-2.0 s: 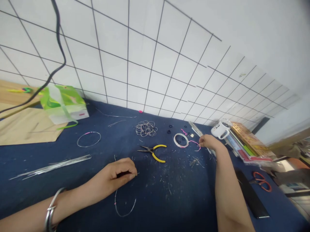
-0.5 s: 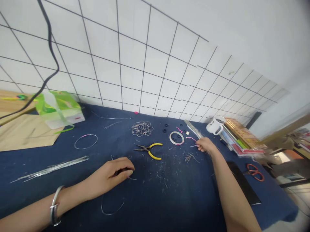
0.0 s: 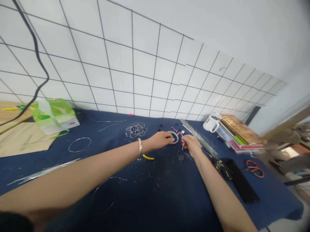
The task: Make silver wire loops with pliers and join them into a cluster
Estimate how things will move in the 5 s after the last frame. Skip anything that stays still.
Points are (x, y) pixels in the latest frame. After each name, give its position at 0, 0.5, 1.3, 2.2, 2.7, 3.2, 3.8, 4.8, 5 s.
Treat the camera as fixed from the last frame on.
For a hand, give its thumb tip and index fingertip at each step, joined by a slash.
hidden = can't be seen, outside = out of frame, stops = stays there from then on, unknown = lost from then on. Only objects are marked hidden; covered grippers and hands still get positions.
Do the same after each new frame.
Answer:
open silver wire hoop with pink beads: (104, 195) (104, 195) (104, 195) (104, 195) (104, 195) (104, 195) (103, 197) (115, 181) (118, 180)
string of pink beads: (183, 142) (190, 136) (189, 137) (189, 140) hidden hidden hidden (175, 141) (175, 141)
left hand: (175, 140)/(173, 143) (189, 136)/(188, 141) (184, 140)/(181, 143) (177, 140)/(177, 139) (159, 143)/(159, 144) (118, 171)/(119, 173) (113, 180)/(114, 179) (118, 163)/(121, 164) (118, 158)/(123, 160)
right hand: (183, 138)/(183, 140) (187, 136)/(185, 135) (188, 134)/(186, 134) (188, 144)/(190, 143) (183, 141)/(182, 142) (172, 140)/(173, 137) unknown

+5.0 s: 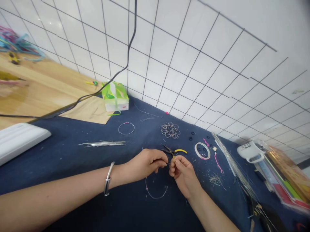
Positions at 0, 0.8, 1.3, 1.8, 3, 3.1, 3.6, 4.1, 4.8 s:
open silver wire hoop with pink beads: (156, 183) (160, 179) (162, 181) (152, 182) (150, 179) (150, 180) (153, 175) (161, 180) (160, 177)
left hand: (164, 162)/(167, 166) (164, 166)/(165, 167) (167, 165)/(167, 165) (164, 165)/(164, 164) (160, 158)/(160, 158) (160, 159)/(160, 158) (162, 157)/(161, 157) (167, 162)/(166, 163) (167, 159)/(167, 159)
right hand: (177, 161)/(176, 163) (172, 165)/(171, 166) (170, 166)/(168, 169) (165, 175)/(163, 175) (156, 178)/(152, 177) (156, 177)/(153, 178) (163, 169)/(161, 172) (173, 161)/(172, 166) (173, 158)/(171, 164)

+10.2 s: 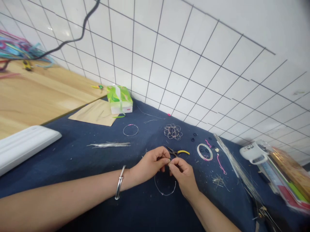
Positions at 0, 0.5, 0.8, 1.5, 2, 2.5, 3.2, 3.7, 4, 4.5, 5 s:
open silver wire hoop with pink beads: (165, 180) (168, 179) (170, 180) (169, 184) (171, 183) (172, 183) (171, 182) (170, 178) (169, 179) stops
left hand: (169, 160)/(169, 160) (171, 162)/(172, 161) (174, 165)/(172, 168) (173, 164)/(173, 168) (173, 163)/(173, 167) (173, 164)/(172, 168) (172, 164)/(172, 167) (173, 168)/(175, 171) (172, 168)/(174, 172) (171, 168)/(173, 172) (170, 167)/(172, 172)
right hand: (172, 165)/(171, 169) (175, 167)/(174, 166) (178, 166)/(175, 169) (204, 154)/(201, 155) (209, 157)/(210, 159) (210, 157)/(209, 158) (203, 154)/(202, 156) (181, 165)/(181, 167) (178, 166)/(178, 168) stops

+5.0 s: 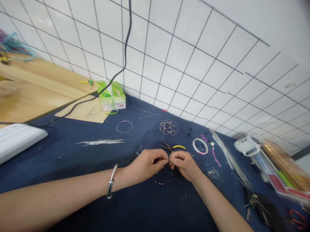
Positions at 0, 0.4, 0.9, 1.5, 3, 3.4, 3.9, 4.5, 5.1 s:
open silver wire hoop with pink beads: (161, 174) (157, 175) (164, 171) (164, 173) (168, 170) (164, 172) (164, 174) stops
left hand: (164, 161)/(166, 166) (162, 161)/(165, 165) (166, 159)/(167, 157) (167, 158)/(166, 161) (169, 162)/(168, 164) (167, 162)/(167, 165) (167, 162)/(167, 166) (166, 162)/(166, 165) (166, 162)/(168, 163)
right hand: (171, 160)/(171, 162) (170, 162)/(169, 164) (171, 162)/(167, 160) (212, 152)/(212, 155) (188, 149)/(188, 150) (172, 161)/(171, 162) stops

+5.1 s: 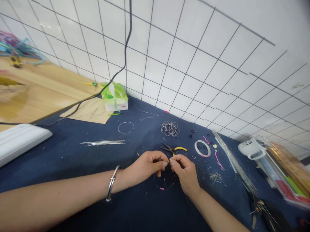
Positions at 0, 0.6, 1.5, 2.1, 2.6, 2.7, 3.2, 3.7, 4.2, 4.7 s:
open silver wire hoop with pink beads: (164, 177) (164, 176) (169, 164) (169, 161) stops
left hand: (167, 164)/(168, 165) (166, 164)/(167, 166) (166, 156)/(168, 154) (166, 159)/(167, 161) (164, 153)/(166, 153) stops
right hand: (173, 161)/(171, 162) (173, 162)/(171, 163) (176, 161)/(173, 157) (181, 158)/(174, 158) (173, 167)/(171, 161) (171, 168)/(169, 163) (171, 169)/(169, 166) (174, 167)/(170, 168) (173, 168)/(170, 168) (172, 169)/(168, 166)

